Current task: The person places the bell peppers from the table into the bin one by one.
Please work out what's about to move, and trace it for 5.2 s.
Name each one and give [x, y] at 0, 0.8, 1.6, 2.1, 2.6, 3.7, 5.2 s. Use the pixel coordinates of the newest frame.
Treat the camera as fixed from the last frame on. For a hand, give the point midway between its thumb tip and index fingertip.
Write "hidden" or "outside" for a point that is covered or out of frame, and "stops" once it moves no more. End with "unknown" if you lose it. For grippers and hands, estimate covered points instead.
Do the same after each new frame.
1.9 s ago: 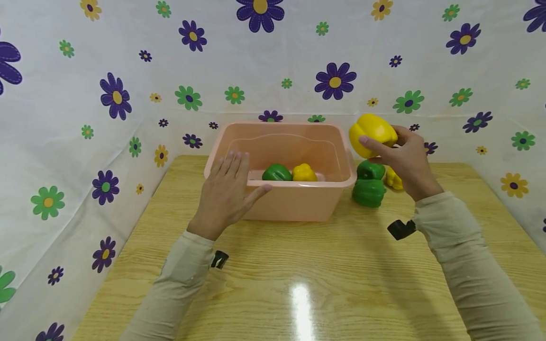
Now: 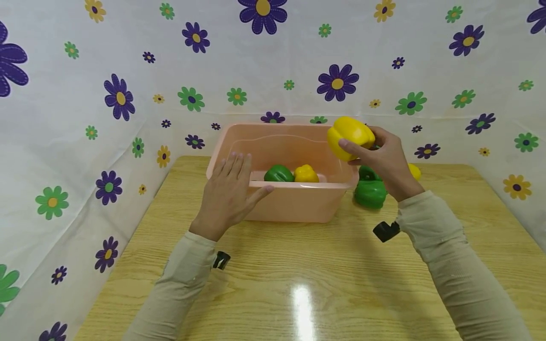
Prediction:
yellow bell pepper: [350, 138] [338, 140] [288, 178] stops
right hand: [333, 138] [328, 138] [342, 135] [354, 134] [362, 140] [364, 167] [359, 185]

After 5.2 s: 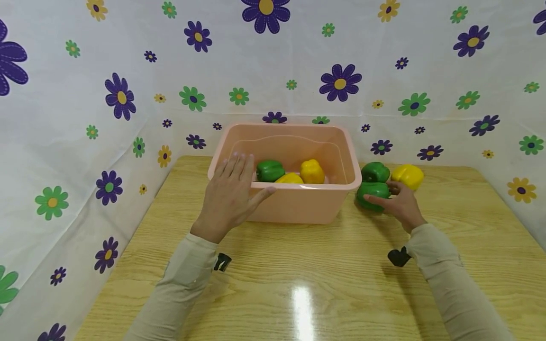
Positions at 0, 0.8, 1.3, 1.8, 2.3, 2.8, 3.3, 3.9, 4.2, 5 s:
green bell pepper: [373, 196] [372, 197] [372, 197] [376, 194] [380, 182] [383, 172] [383, 162] [382, 151] [379, 147] [370, 142]
right hand: [361, 186] [361, 189] [361, 190] [364, 189] [370, 177] [371, 167] [372, 159] [370, 151] [367, 148] [358, 142]

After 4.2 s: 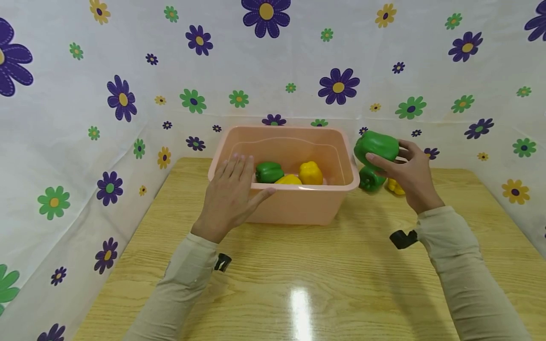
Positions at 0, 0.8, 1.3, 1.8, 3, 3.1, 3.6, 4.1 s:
green bell pepper: [376, 149] [367, 144] [361, 141] [358, 141] [317, 176] hidden hidden hidden
right hand: [365, 150] [356, 144] [350, 141] [347, 141] [345, 138] [347, 137] [353, 137] [357, 136]

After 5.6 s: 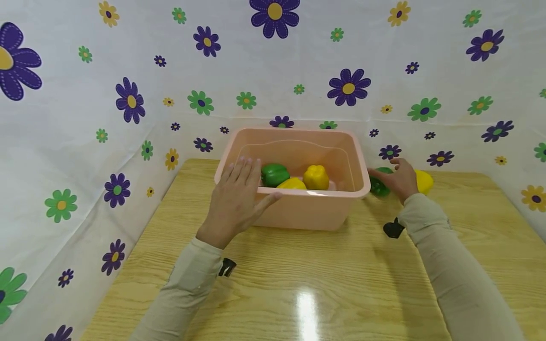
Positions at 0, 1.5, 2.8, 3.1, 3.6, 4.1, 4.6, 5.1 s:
green bell pepper: [381, 183] [379, 182] [378, 184] [379, 184] [381, 182] [385, 174] [389, 165] [391, 154]
right hand: [365, 165] [363, 172] [363, 178] [363, 178] [366, 176] [369, 166] [374, 157] [375, 147]

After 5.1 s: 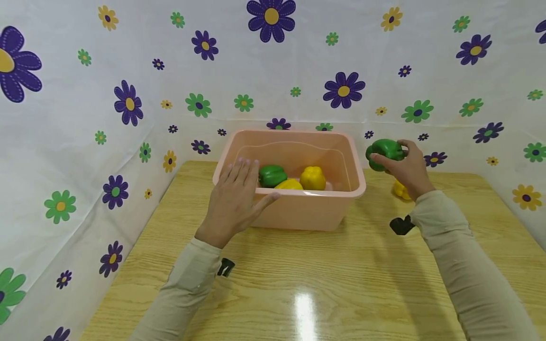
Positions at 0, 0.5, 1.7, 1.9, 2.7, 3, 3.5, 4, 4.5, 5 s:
green bell pepper: [385, 154] [378, 146] [357, 137] [355, 136] [349, 137] [347, 137] [346, 136] [291, 166] stops
right hand: [370, 148] [366, 140] [347, 132] [346, 131] [340, 132] [339, 132] [338, 132] [343, 129] [361, 124] [386, 128]

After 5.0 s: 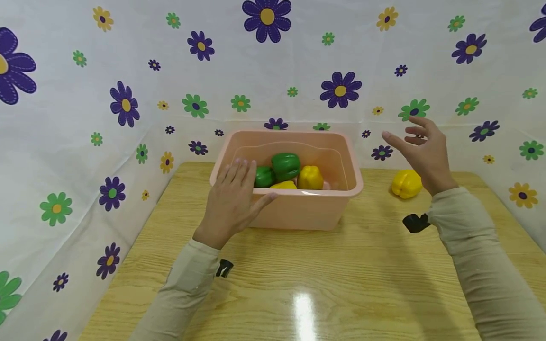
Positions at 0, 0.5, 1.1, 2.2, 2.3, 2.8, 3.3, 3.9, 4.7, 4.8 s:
yellow bell pepper: [407, 184] [407, 184] [407, 184] [406, 180] [406, 180] [406, 180] [405, 180] [407, 180] [407, 145] [405, 142]
right hand: [382, 127] [404, 144] [406, 161] [394, 179] [393, 179] [393, 180] [393, 181] [395, 179] [394, 148] [393, 145]

